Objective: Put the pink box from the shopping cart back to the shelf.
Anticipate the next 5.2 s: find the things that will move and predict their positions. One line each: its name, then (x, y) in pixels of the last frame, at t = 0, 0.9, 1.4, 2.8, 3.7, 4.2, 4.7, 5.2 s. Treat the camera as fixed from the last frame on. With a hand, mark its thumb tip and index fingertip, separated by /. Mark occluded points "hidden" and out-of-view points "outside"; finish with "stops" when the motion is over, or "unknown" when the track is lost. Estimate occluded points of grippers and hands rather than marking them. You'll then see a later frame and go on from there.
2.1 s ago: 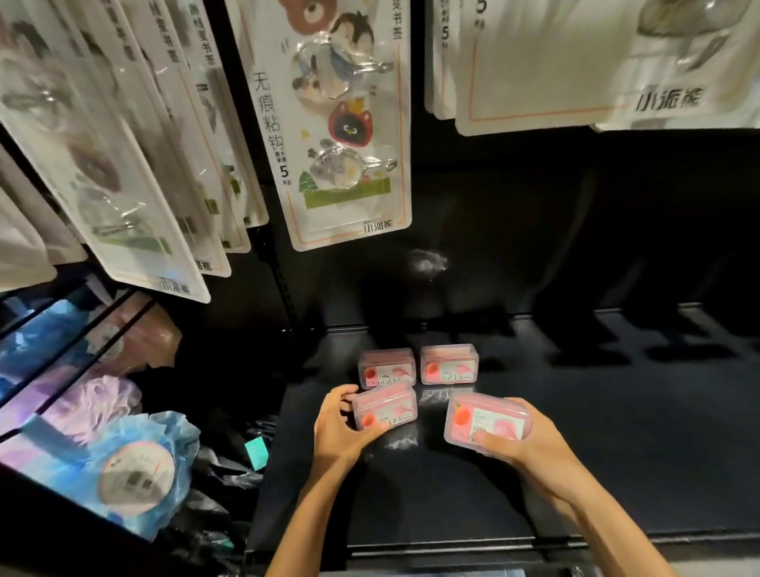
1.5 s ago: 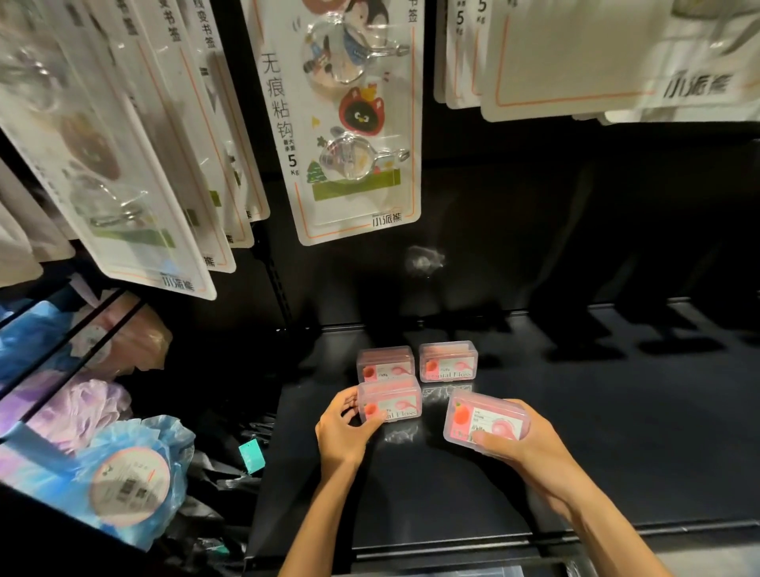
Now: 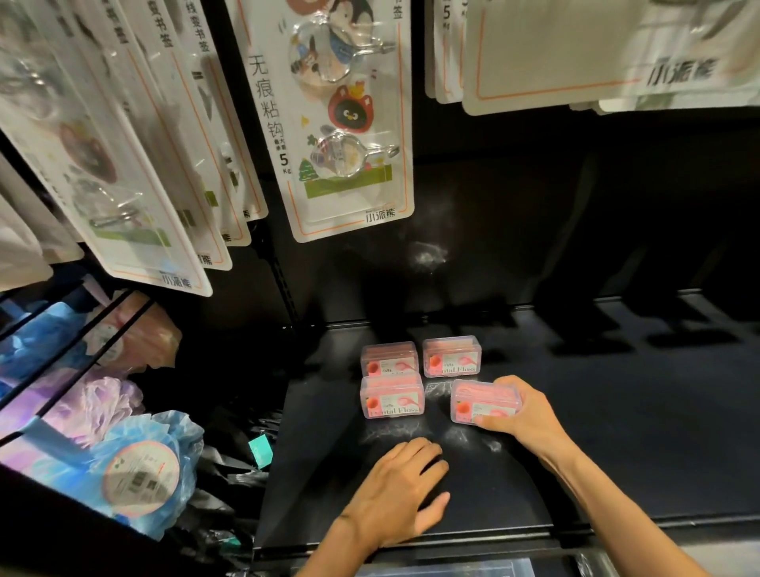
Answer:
pink dental floss box: (484, 403) (462, 389) (462, 388) hidden hidden hidden hidden hidden
right hand: (476, 426)/(490, 397) (475, 406)/(484, 377) (491, 410)/(504, 385) unknown

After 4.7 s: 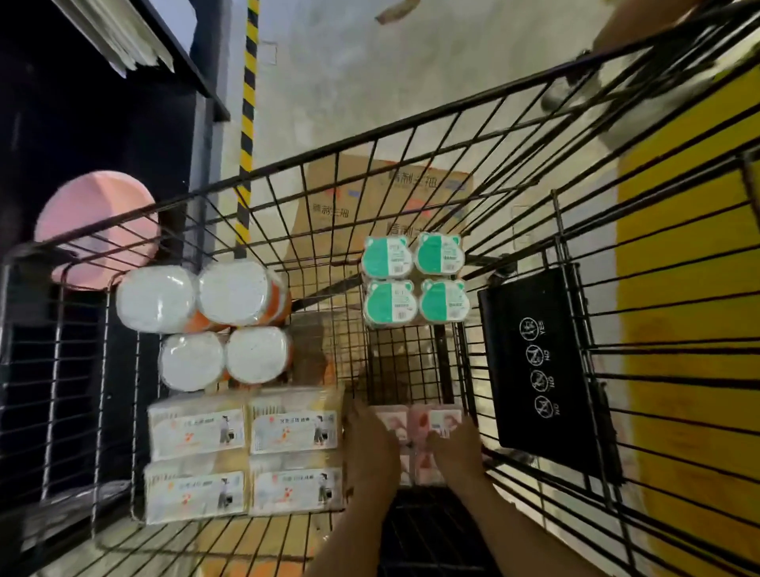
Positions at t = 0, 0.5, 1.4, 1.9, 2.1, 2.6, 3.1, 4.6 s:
pink dental floss box: (387, 425) (386, 425) (385, 419) (383, 391) (372, 390) (337, 391) outside hidden
pink dental floss box: (436, 422) (438, 426) (435, 423) (433, 423) (423, 423) (418, 398) (306, 553) hidden
left hand: (388, 430)/(352, 397) (394, 432)/(351, 406) (408, 412)/(385, 407) (396, 402)/(375, 382) (387, 409)/(365, 380) (369, 429)/(337, 383) outside unknown
right hand: (421, 433)/(440, 423) (421, 428)/(447, 419) (427, 432)/(450, 421) (408, 425)/(446, 421) (407, 432)/(439, 418) (396, 412)/(420, 391) outside/(300, 530) unknown

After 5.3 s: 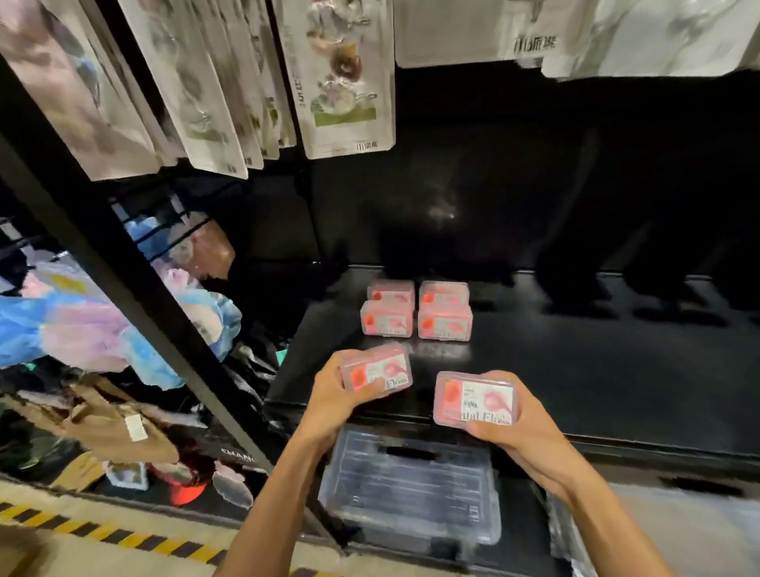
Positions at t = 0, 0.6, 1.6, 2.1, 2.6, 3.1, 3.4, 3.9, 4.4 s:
pink dental floss box: (376, 370) (375, 347) (381, 341) stops
pink dental floss box: (475, 401) (443, 374) (434, 359) (455, 352) (458, 360) (454, 354) (448, 349) stops
left hand: (385, 388)/(368, 360) (376, 365)/(364, 334) (373, 356)/(363, 331) (403, 407)/(410, 386) (406, 423)/(416, 401) (405, 423)/(416, 402) (405, 422)/(416, 401) (405, 420)/(416, 400) (409, 415)/(415, 400)
right hand: (469, 439)/(473, 386) (431, 405)/(452, 366) (420, 382)/(448, 353) (449, 375)/(465, 348) (453, 384)/(472, 353) (465, 378)/(477, 349) (461, 369)/(472, 343) (458, 365)/(470, 342) (485, 383)/(497, 365)

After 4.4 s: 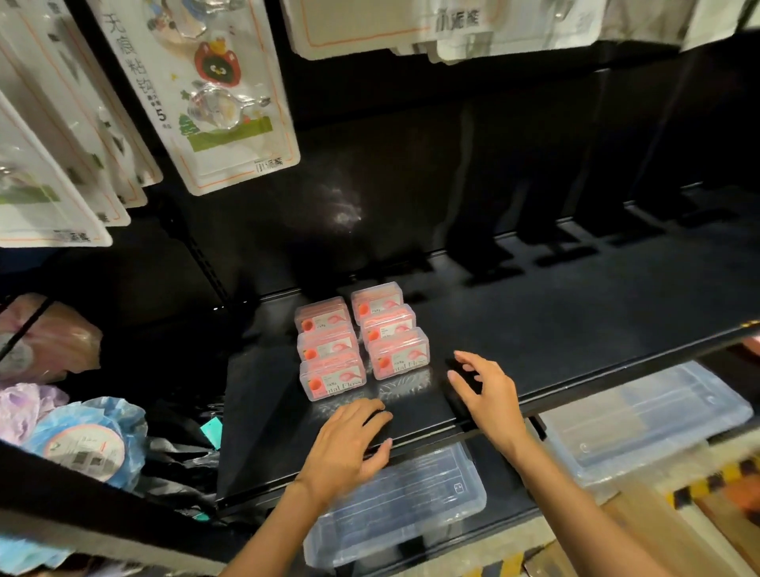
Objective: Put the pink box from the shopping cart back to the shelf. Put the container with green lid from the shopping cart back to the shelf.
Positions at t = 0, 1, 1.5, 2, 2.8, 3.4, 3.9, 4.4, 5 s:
left hand: (391, 440)/(390, 420) outside outside outside outside outside outside outside outside

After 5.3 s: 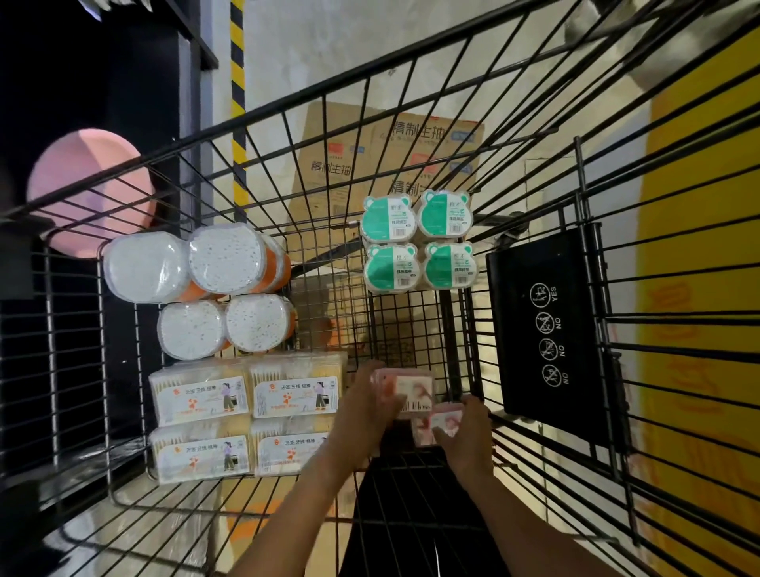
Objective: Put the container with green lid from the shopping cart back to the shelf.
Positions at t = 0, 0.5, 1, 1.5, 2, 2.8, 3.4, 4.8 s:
pink dental floss box: (403, 391) (363, 380) (356, 367) (244, 363) outside hidden hidden hidden
pink dental floss box: (438, 425) (434, 429) (430, 420) (394, 365) hidden hidden hidden hidden
left hand: (404, 391)/(390, 369) (360, 385)/(362, 367) (350, 372)/(361, 355) (232, 398)/(260, 322) outside unknown
right hand: (432, 433)/(457, 401) (415, 434)/(461, 410) (414, 429)/(436, 409) (391, 384)/(402, 333) unknown

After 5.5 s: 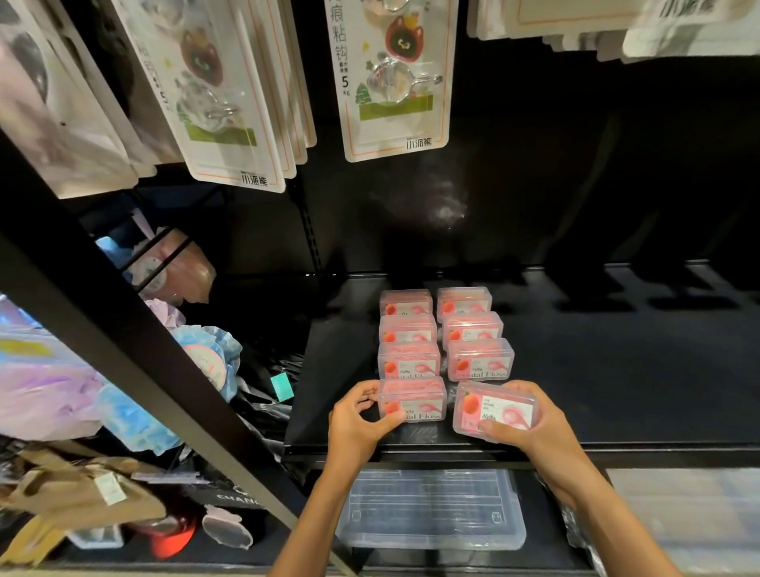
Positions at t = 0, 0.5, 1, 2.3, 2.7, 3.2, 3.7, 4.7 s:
pink dental floss box: (495, 412) (505, 410) (509, 412) (497, 403) (496, 403) (496, 403) (519, 418) hidden
left hand: (405, 413)/(389, 385) (367, 415)/(364, 390) (366, 424)/(363, 399) (366, 425)/(361, 401) (365, 426)/(361, 401) (365, 425)/(361, 402) (656, 560)/(650, 511) unknown
right hand: (479, 429)/(495, 390) (487, 426)/(504, 389) (491, 429)/(508, 391) (498, 421)/(506, 382) (497, 420)/(504, 382) (507, 428)/(520, 386) outside unknown

